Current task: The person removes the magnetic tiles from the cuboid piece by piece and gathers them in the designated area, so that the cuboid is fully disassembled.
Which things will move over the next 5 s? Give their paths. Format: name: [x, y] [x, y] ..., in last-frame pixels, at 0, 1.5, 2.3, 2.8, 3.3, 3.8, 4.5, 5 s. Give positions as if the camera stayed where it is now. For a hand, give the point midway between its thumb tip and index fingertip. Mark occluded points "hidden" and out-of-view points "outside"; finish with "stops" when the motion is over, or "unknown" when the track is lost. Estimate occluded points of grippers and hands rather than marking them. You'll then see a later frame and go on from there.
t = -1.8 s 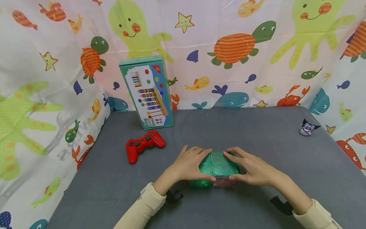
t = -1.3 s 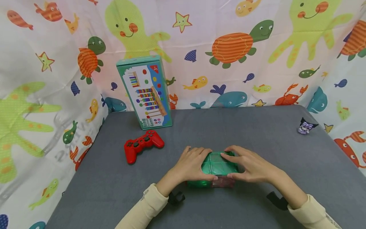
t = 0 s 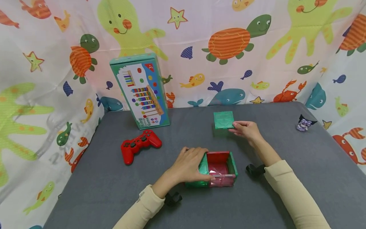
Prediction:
green square magnetic tile: [233, 167] [233, 167] [233, 167] [240, 169] [242, 169] [251, 131] [246, 115] [246, 113]
right hand: [233, 123] [233, 119] [230, 158] [241, 164] [251, 165] [260, 133] [256, 118] [255, 117]

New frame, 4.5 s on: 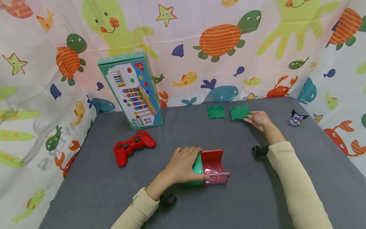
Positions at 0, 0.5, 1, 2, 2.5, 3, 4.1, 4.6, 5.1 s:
pink square magnetic tile: [217, 179] [217, 179] [217, 179] [218, 180] [217, 178] [243, 148] [263, 114] stops
right hand: [250, 114] [248, 113] [248, 114] [225, 179] [227, 178] [253, 142] [272, 117] stops

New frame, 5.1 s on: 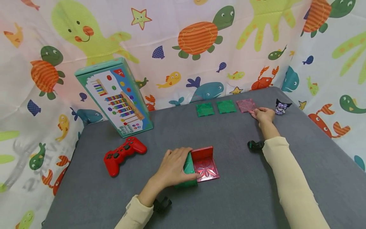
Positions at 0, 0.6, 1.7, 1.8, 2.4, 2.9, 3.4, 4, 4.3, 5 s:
red square magnetic tile: [202, 153] [202, 153] [202, 153] [201, 153] [207, 138] [211, 126] stops
right hand: [257, 108] [229, 127] [206, 153] [207, 152] [212, 138] [216, 128] [218, 126] [219, 126] [220, 128] [218, 149]

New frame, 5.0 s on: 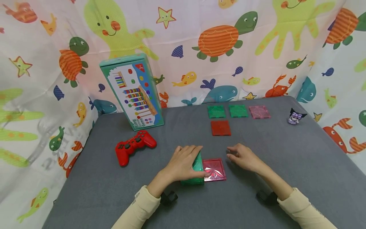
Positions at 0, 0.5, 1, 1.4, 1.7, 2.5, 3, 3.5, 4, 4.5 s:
red square magnetic tile: [214, 170] [214, 170] [213, 168] [213, 165] [215, 161] [245, 127] stops
green square magnetic tile: [197, 163] [197, 163] [197, 163] [197, 163] [197, 163] [197, 163] [197, 163] [197, 163] [197, 163] [189, 162]
left hand: [207, 159] [207, 160] [207, 160] [207, 160] [207, 161] [208, 161] [207, 161] [207, 160] [197, 160] [191, 162]
right hand: [228, 151] [222, 163] [220, 163] [220, 161] [227, 155] [258, 128] [256, 130] [240, 134] [205, 160] [199, 162]

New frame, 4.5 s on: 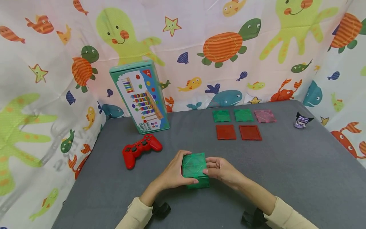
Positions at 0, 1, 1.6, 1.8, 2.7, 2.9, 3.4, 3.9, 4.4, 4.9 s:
green square magnetic tile: [194, 165] [196, 164] [212, 152] [232, 142] [280, 134] [279, 133] [279, 131] [277, 133] stops
right hand: [204, 164] [206, 163] [224, 150] [242, 143] [289, 134] stops

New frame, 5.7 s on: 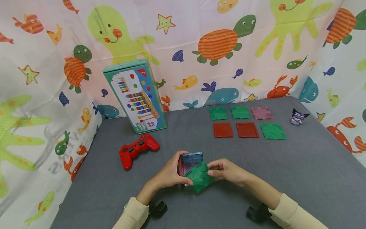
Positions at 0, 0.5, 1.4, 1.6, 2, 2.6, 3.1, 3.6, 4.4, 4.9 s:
green square magnetic tile: [200, 177] [230, 146] [229, 152] stops
blue square magnetic tile: [192, 158] [192, 158] [192, 158] [192, 158] [192, 158] [192, 158] [193, 154] [195, 146] [247, 135] [259, 151]
left hand: [192, 165] [192, 166] [192, 165] [192, 165] [189, 157] [187, 161] stops
right hand: [208, 171] [238, 146] [240, 153] [240, 151] [217, 149] [200, 160] [202, 157] [203, 145] [257, 139] [273, 153]

